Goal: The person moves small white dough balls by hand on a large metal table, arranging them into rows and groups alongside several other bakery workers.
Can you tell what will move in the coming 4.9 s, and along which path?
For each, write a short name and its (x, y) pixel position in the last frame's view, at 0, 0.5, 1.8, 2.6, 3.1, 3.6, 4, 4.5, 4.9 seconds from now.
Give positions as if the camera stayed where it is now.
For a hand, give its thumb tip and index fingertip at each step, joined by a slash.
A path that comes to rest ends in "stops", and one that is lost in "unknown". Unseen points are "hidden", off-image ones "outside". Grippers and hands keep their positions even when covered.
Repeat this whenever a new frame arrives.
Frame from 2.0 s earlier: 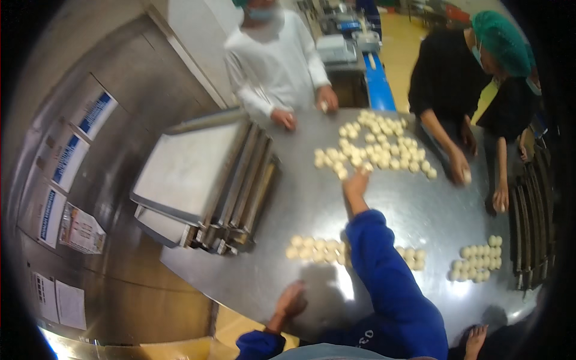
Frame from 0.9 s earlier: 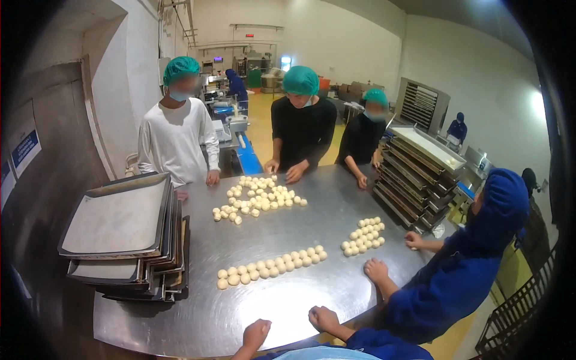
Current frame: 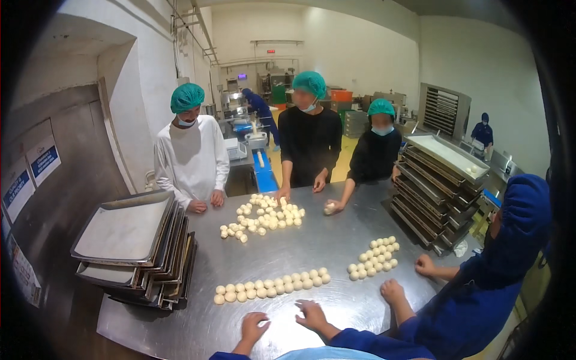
small white dough ball: (259, 323) (269, 327) hidden (252, 333) (256, 331) (261, 332) (262, 331) (264, 330) (303, 309)
small white dough ball: hidden hidden hidden hidden (307, 323) (303, 326) (277, 330) (290, 322) (300, 315)
left hand: (271, 324)/(267, 321) (278, 328)/(277, 325) (267, 329)/(266, 325) (260, 333)/(258, 329) (265, 329)/(262, 326) (266, 338)/(262, 324) (269, 337)/(265, 321) (266, 341)/(257, 321) (255, 342)/(250, 325)
right hand: (296, 317)/(296, 305) (287, 318)/(289, 308) (293, 320)/(295, 317) (308, 327)/(311, 325) (305, 321)/(306, 319) (303, 332)/(301, 321) (277, 335)/(276, 326) (272, 335)/(267, 325) (302, 315)/(310, 305)

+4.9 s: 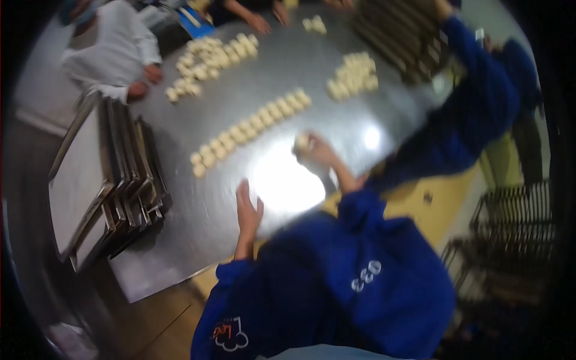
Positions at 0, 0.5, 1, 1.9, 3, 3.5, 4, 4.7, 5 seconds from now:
small white dough ball: (301, 141) (325, 85) (319, 90) stops
small white dough ball: (300, 148) (326, 93) (325, 99) stops
small white dough ball: hidden hidden hidden (242, 170) (246, 199) hidden hidden (258, 202) (256, 201)
small white dough ball: hidden hidden hidden (253, 173) (297, 165) hidden hidden (317, 171) (315, 170)
left hand: (260, 197)/(249, 179) (255, 195)/(246, 180) (260, 202)/(251, 187) (236, 183)/(238, 174) (242, 189)/(248, 186) (263, 183)/(256, 175) (255, 184)/(252, 180) (266, 197)/(263, 195) (274, 184)/(271, 182)
right hand: (300, 148)/(304, 136) (320, 95)/(323, 85) (249, 91)/(246, 75) (246, 181)/(233, 162) (292, 166)/(292, 167) (291, 166)/(287, 147) (290, 155)/(289, 149) (311, 175)/(307, 163) (285, 179)/(286, 174)

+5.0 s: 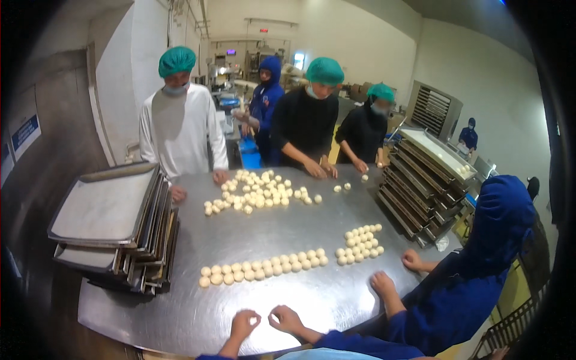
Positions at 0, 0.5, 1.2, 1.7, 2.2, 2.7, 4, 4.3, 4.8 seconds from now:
small white dough ball: (237, 329) (236, 326) (235, 322) (236, 318) (238, 318) (240, 317) (225, 294) (217, 246) (213, 252)
small white dough ball: (299, 318) (297, 316) (294, 312) (291, 308) (289, 310) (284, 312) (239, 303) (233, 293) (223, 276)
left hand: (259, 321)/(257, 318) (255, 329)/(254, 326) (234, 323)/(233, 318) (238, 318)/(236, 314) (241, 317)/(239, 314) (245, 316)/(242, 313) (228, 328)/(221, 314) stops
right hand: (271, 319)/(272, 316) (269, 328)/(270, 326) (287, 311)/(290, 310) (287, 308)/(288, 306) (285, 308)/(286, 306) (282, 311)/(284, 310) (241, 303)/(237, 293) (219, 248)/(222, 240) (213, 253)/(216, 244)

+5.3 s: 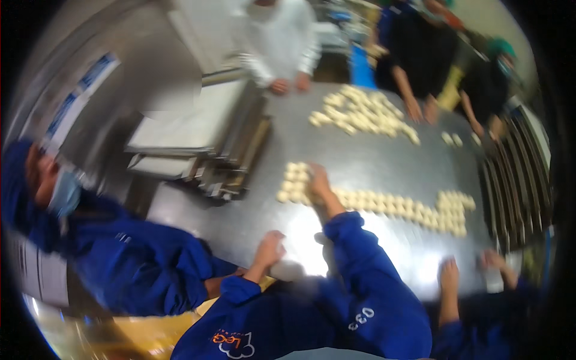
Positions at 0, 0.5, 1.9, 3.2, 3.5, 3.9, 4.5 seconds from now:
small white dough ball: hidden (308, 172) (383, 259) hidden hidden (298, 237) hidden
small white dough ball: hidden (307, 164) (379, 269) hidden hidden (363, 248) hidden
left hand: (282, 248)/(283, 238) (313, 173)/(309, 158) (382, 263)/(389, 255) (297, 258)/(303, 252) (314, 248)/(314, 234) (302, 238)/(303, 235) (325, 241)/(323, 239)
right hand: (305, 181)/(308, 164) (362, 269)/(367, 261) (397, 258)/(386, 249) (350, 270)/(355, 257) (331, 247)/(339, 232) (360, 243)/(365, 240) (341, 242)/(347, 235)

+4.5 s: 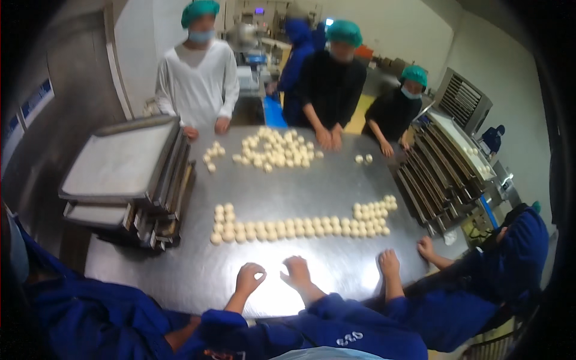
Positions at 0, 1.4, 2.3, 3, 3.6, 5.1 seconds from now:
small white dough ball: hidden (256, 279) (250, 275) (234, 291) (236, 277) hidden
small white dough ball: hidden (276, 277) (282, 271) (295, 275) (307, 278) hidden
left hand: (265, 275)/(263, 274) (261, 282)/(261, 278) (256, 277)/(256, 273) (241, 293)/(240, 289) (240, 278)/(239, 274) (242, 285)/(233, 261)
right hand: (281, 272)/(285, 264) (272, 278)/(278, 277) (279, 271)/(282, 270) (290, 295)/(295, 292) (305, 275)/(308, 274) (249, 286)/(242, 273)

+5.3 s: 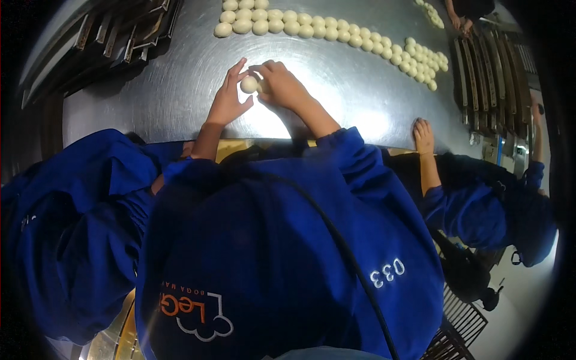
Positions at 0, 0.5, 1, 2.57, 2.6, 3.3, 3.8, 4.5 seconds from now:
small white dough ball: (249, 84) (280, 30) (272, 3) outside stops
small white dough ball: (260, 87) (282, 46) hidden (273, 6) stops
small white dough ball: hidden hidden hidden outside (278, 14) (247, 118) (252, 101) (259, 78)
small white dough ball: hidden hidden hidden (294, 13) (285, 25) hidden hidden hidden
left hand: (250, 95)/(243, 59) (235, 86)/(230, 59) (232, 92)/(227, 72) (228, 72)/(225, 60) (226, 64)/(225, 56) (255, 120)/(254, 106) (270, 119)/(269, 115) (265, 79)/(263, 75)
right hand: (262, 92)/(252, 72) (272, 36)/(273, 22) (266, 6)/outside outside (271, 16)/(284, 5) (326, 115)/(329, 105) (317, 118)/(314, 111) (326, 83)/(334, 72)

